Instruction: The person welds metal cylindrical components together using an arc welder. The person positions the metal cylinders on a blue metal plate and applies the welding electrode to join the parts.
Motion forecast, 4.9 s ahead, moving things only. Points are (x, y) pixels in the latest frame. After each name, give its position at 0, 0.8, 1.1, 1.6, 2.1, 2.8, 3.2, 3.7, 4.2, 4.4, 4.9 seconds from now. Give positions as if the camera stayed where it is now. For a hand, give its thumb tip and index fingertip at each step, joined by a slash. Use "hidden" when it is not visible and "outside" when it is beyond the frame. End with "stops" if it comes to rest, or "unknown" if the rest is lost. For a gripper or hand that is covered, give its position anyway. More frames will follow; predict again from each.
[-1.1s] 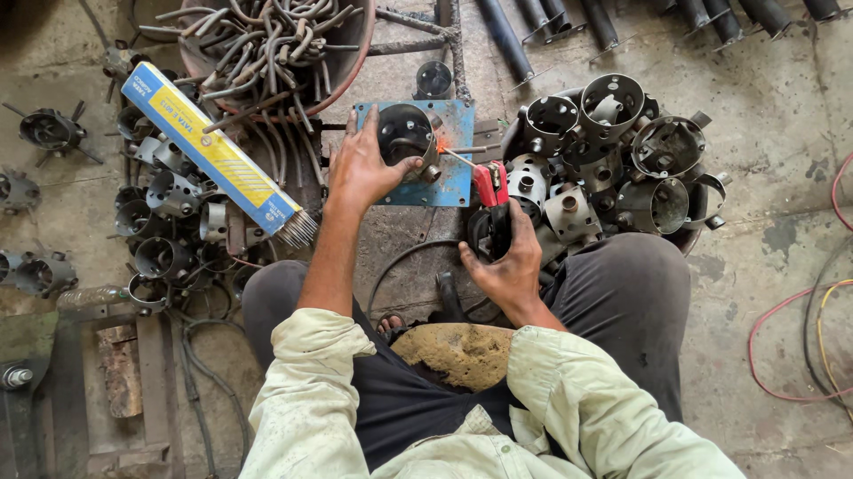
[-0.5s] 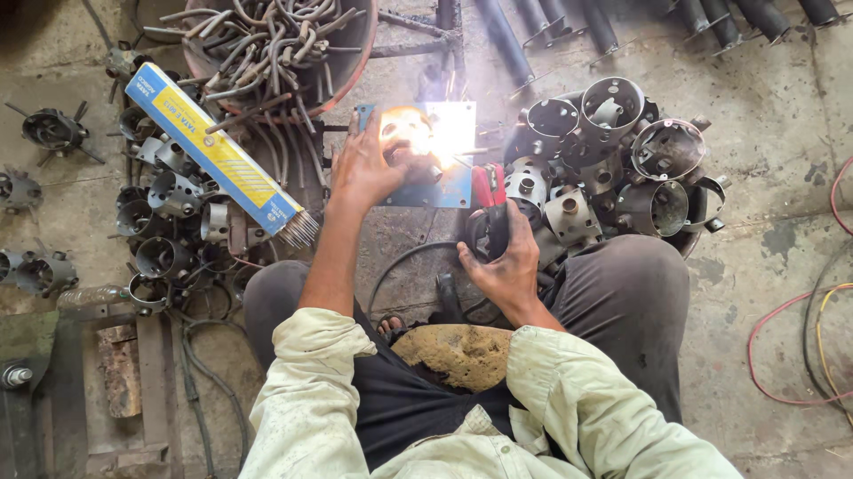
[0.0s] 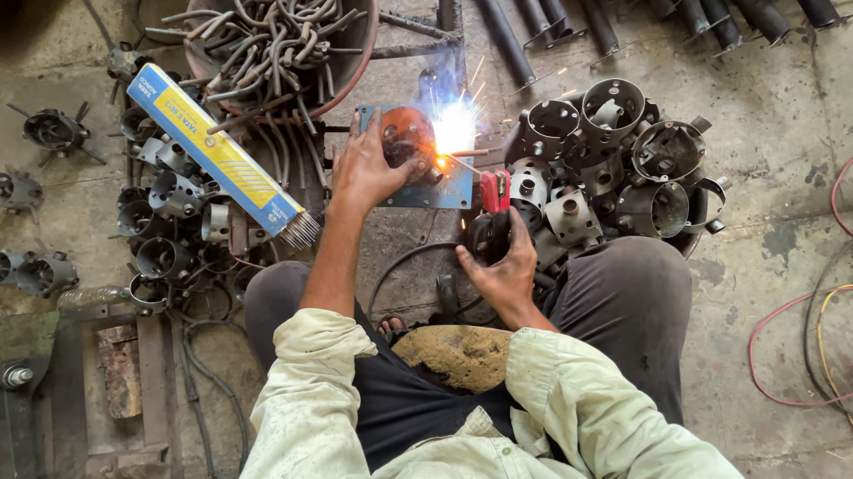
right hand: (460, 246)/(506, 204) (456, 250)/(486, 217) (463, 246)/(510, 202) (460, 249)/(508, 204) (459, 249)/(509, 206) (457, 248)/(502, 203) (461, 246)/(515, 204) (456, 249)/(508, 207) (457, 252)/(498, 209) (455, 250)/(497, 207) (455, 252)/(506, 209)

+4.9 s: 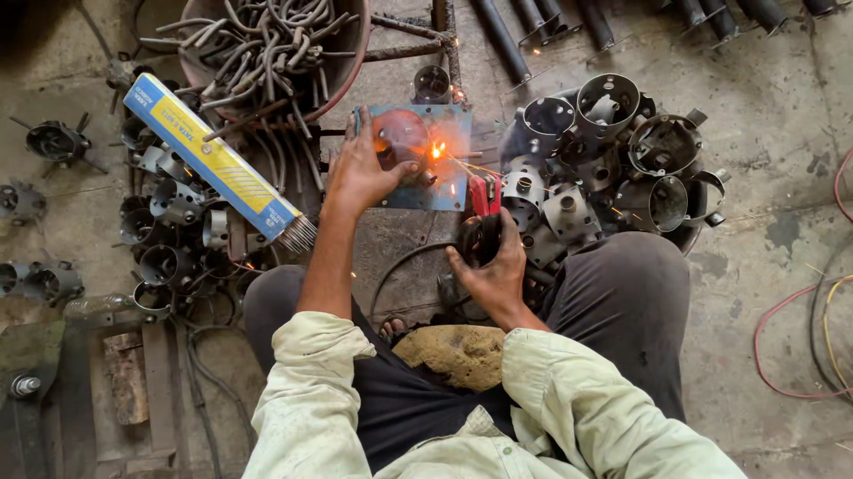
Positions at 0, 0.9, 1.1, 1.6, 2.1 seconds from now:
red and black welding electrode holder: (482, 216) (477, 213) (475, 213) (502, 200) (512, 196)
right hand: (451, 250)/(500, 205) (446, 247)/(480, 204) (446, 247)/(489, 201) (460, 234)/(509, 191) (469, 228)/(518, 184)

